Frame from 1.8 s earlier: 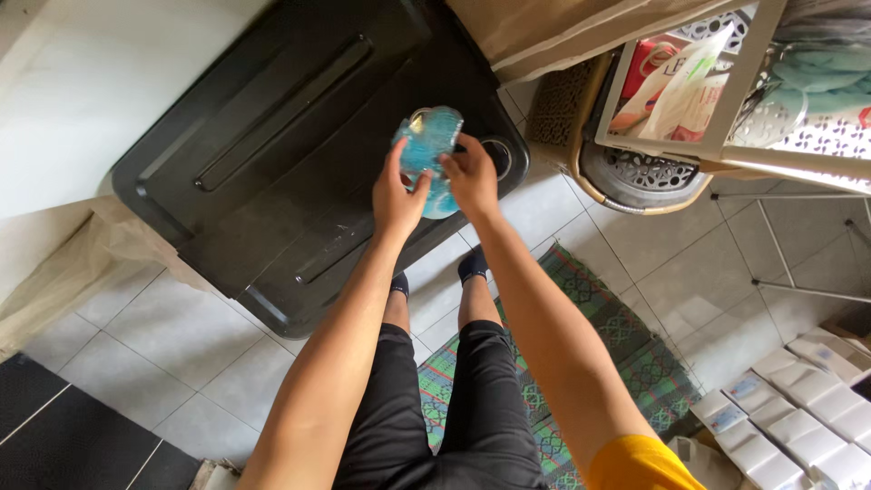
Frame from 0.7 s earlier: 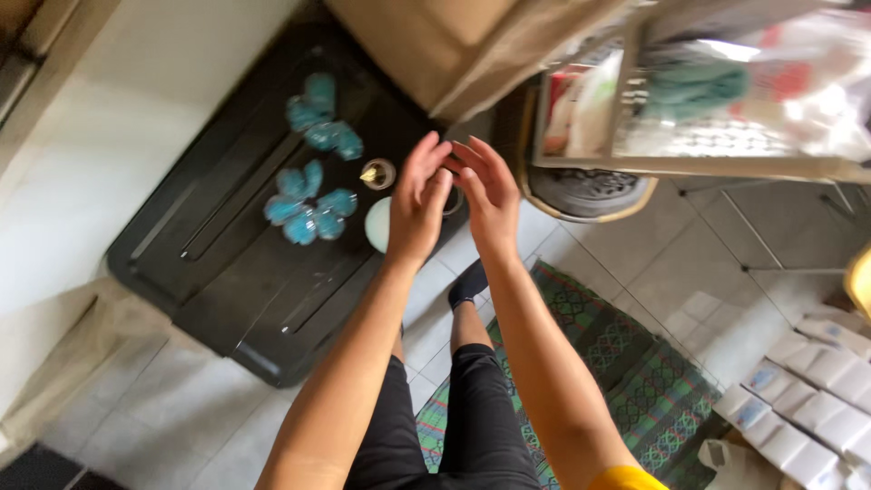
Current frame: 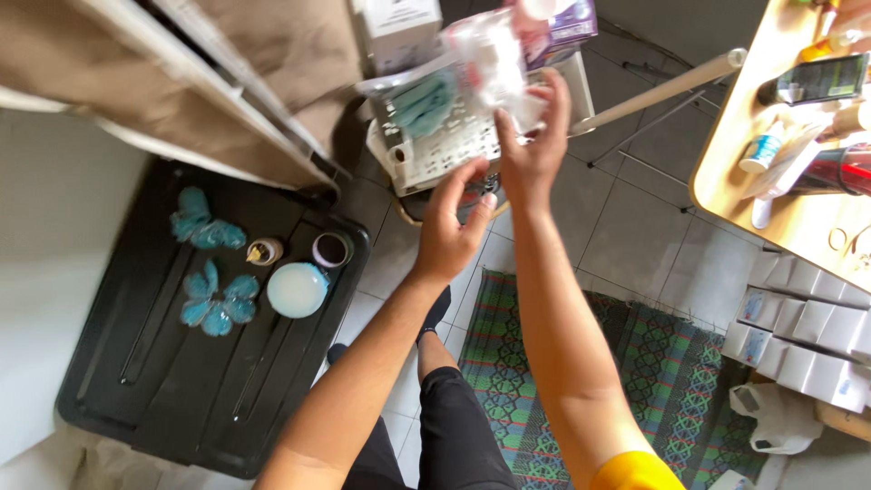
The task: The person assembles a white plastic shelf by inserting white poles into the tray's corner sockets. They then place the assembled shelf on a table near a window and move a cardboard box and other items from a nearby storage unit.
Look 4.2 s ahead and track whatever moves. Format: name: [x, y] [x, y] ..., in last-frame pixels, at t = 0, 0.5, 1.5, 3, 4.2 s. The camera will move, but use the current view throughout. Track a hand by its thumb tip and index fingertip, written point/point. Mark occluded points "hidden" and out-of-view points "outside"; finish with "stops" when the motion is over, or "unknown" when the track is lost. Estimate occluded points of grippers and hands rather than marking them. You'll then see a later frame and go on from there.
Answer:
bag of cotton pads: [493, 65] [571, 65] [529, 72] [556, 134] [342, 363]
pink bottle: [539, 19] [539, 19] [539, 19] [502, 110] [308, 315]
small purple box: [569, 27] [569, 27] [569, 27] [575, 5] [329, 307]
left hand: [488, 197]/[483, 160] [521, 142]/[499, 37] [511, 122]/[476, 87] [527, 182]/[521, 139] [355, 363]/[332, 341]
right hand: [501, 110]/[535, 86] [582, 95]/[590, 84] [580, 51]/[599, 8] [552, 34]/outside [356, 297]/[350, 258]

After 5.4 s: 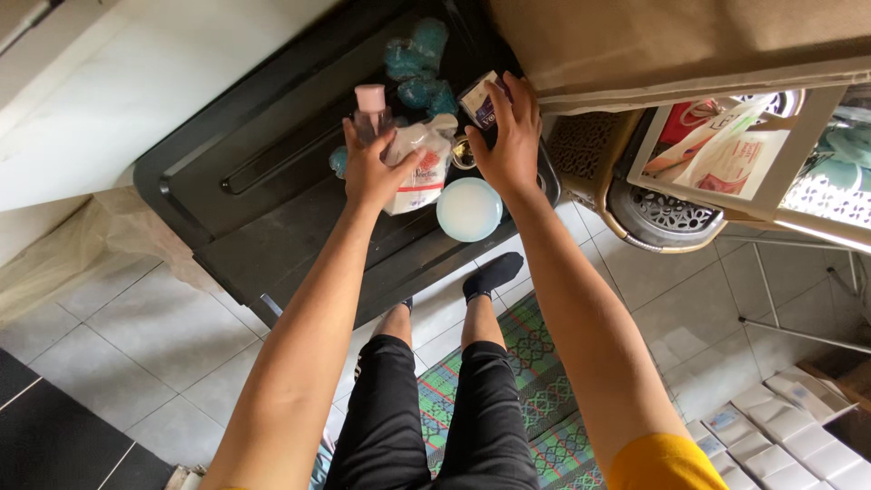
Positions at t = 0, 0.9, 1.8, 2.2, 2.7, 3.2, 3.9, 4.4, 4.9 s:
bag of cotton pads: [419, 166] [370, 150] [447, 44] [477, 36] [450, 48] stops
pink bottle: [372, 114] [327, 96] [370, 131] [369, 135] [349, 132] stops
small purple box: [483, 101] [463, 120] stops
folded teal cloth: [844, 152] [844, 152] [844, 152] [844, 152] [844, 152] [844, 152] [816, 194] outside [868, 310]
left hand: [422, 154]/[392, 130] [362, 132]/[346, 94] [381, 127]/[366, 78] [374, 178]/[333, 164] [377, 172]/[326, 148] [576, 236]/[596, 198] [784, 321]/[805, 306] [796, 292]/[821, 254] [801, 309]/[833, 281]
right hand: [472, 131]/[489, 84] [467, 196]/[471, 166] [467, 67]/[496, 33] [485, 70]/[512, 43] [487, 141]/[518, 100] [657, 288]/[706, 286] [807, 228]/outside outside outside

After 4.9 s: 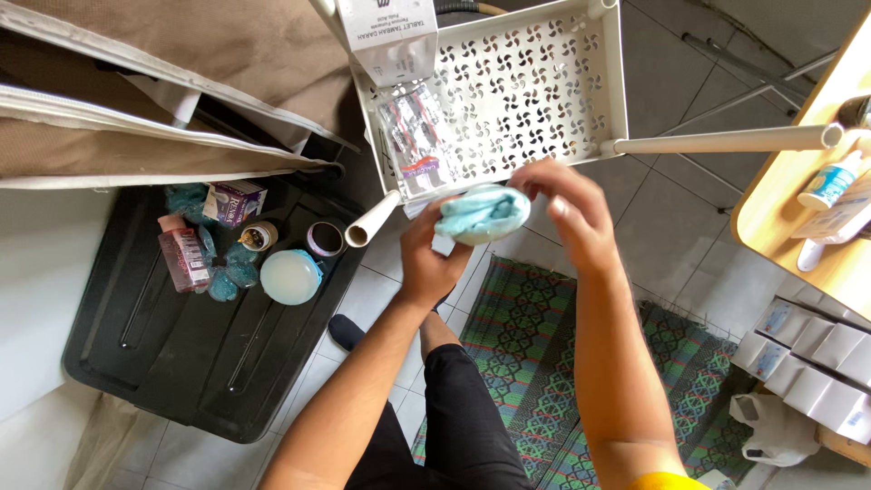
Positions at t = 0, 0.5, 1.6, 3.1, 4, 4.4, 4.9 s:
folded teal cloth: [482, 214] [461, 249] [283, 311] [250, 247] stops
clear plastic packet: [416, 137] [422, 137] [359, 308] [271, 217] stops
white medicine box: [391, 38] [391, 38] [391, 38] [391, 38] [377, 124] [439, 242] [385, 288]
left hand: [476, 229]/[465, 197] [443, 264]/[437, 234] [276, 337]/[265, 316] [338, 320]/[328, 289] [389, 256]/[388, 229] [419, 271]/[419, 215] [374, 303]/[382, 259]
right hand: [540, 201]/[519, 178] [451, 145]/[464, 104] [393, 298]/[387, 286] [402, 283]/[417, 284] [400, 171]/[420, 112] [491, 269]/[492, 230] [392, 170]/[362, 152]

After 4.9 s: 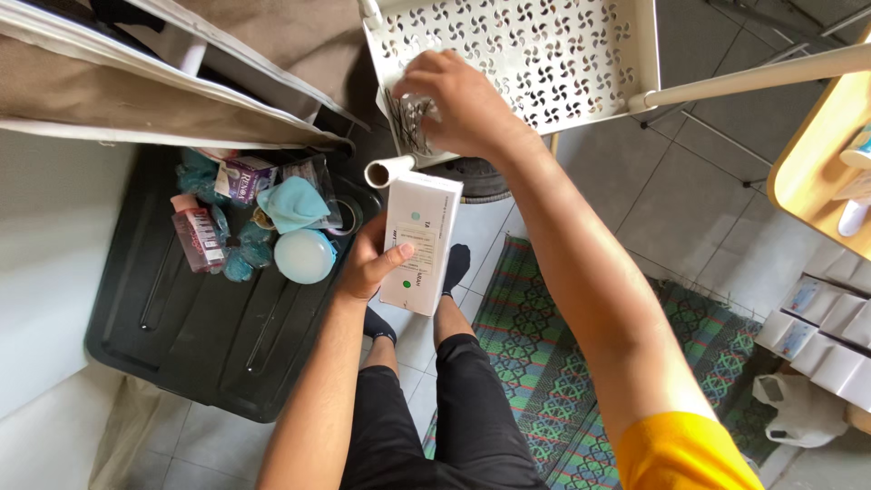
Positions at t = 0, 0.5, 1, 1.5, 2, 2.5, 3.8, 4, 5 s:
white medicine box: [418, 242] [426, 247] [440, 241] [449, 242] [450, 239] [450, 238] [451, 237] [447, 240] [423, 254]
clear cup of hairpins: [414, 122] [415, 130] [434, 124] [441, 117] [437, 116] [445, 119] [447, 130] [444, 132] [470, 113]
left hand: [409, 250]/[416, 210] [416, 255]/[428, 219] [429, 250]/[438, 210] [440, 251]/[447, 215] [440, 247]/[448, 213] [440, 245]/[448, 214] [442, 246]/[448, 214] [438, 245]/[445, 214] [416, 259]/[423, 227]
right hand: [427, 117]/[399, 97] [429, 120]/[398, 105] [457, 98]/[435, 98] [465, 94]/[457, 84] [451, 87]/[454, 84] [476, 91]/[474, 89] [458, 85]/[466, 80] [471, 98]/[478, 92] [485, 70]/[496, 75]

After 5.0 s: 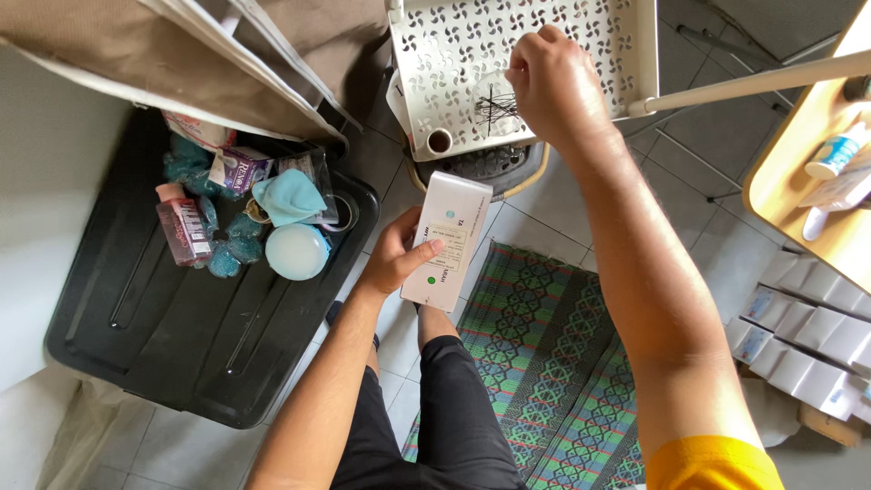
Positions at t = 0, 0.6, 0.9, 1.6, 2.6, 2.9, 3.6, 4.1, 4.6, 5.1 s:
white medicine box: [446, 241] [359, 304] [309, 316] [244, 322] [251, 256] [226, 296] stops
clear cup of hairpins: [497, 106] [393, 281] [331, 311] [242, 262] hidden hidden hidden hidden hidden hidden
left hand: [439, 246]/[444, 217] [327, 332]/[333, 297] [265, 351]/[270, 322] [197, 345]/[203, 333] [218, 291]/[178, 284] [222, 331]/[207, 310] outside/[183, 449] outside outside outside
right hand: [511, 68]/[520, 73] [408, 251]/[412, 253] [341, 288]/[339, 285] [246, 243]/[244, 241] [298, 303]/[290, 294] [288, 312]/[279, 295] outside/[301, 476] outside outside outside

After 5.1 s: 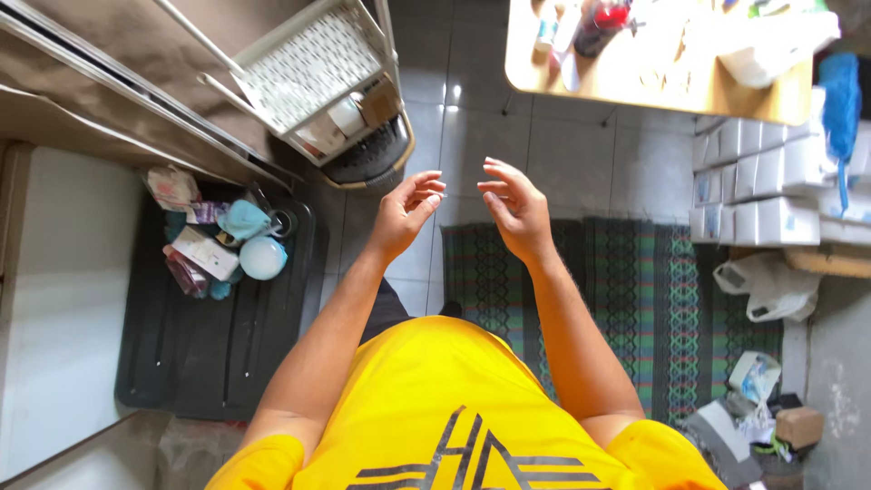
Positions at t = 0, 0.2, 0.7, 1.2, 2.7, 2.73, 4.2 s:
white plastic shelf with poles: [306, 68] [306, 68] [306, 68] [321, 53] [335, 59] stops
left hand: [436, 196]/[439, 173] [389, 180]/[390, 158] [291, 163]/[287, 151] [316, 118]/[305, 117] [319, 129]/[318, 128] [319, 129]/[319, 129] [318, 130]/[312, 124]
right hand: [486, 193]/[485, 166] [433, 179]/[428, 155] [307, 149]/[296, 129] [253, 94]/[273, 108] [307, 117]/[311, 120] [308, 118]/[311, 119] [315, 116]/[315, 105]

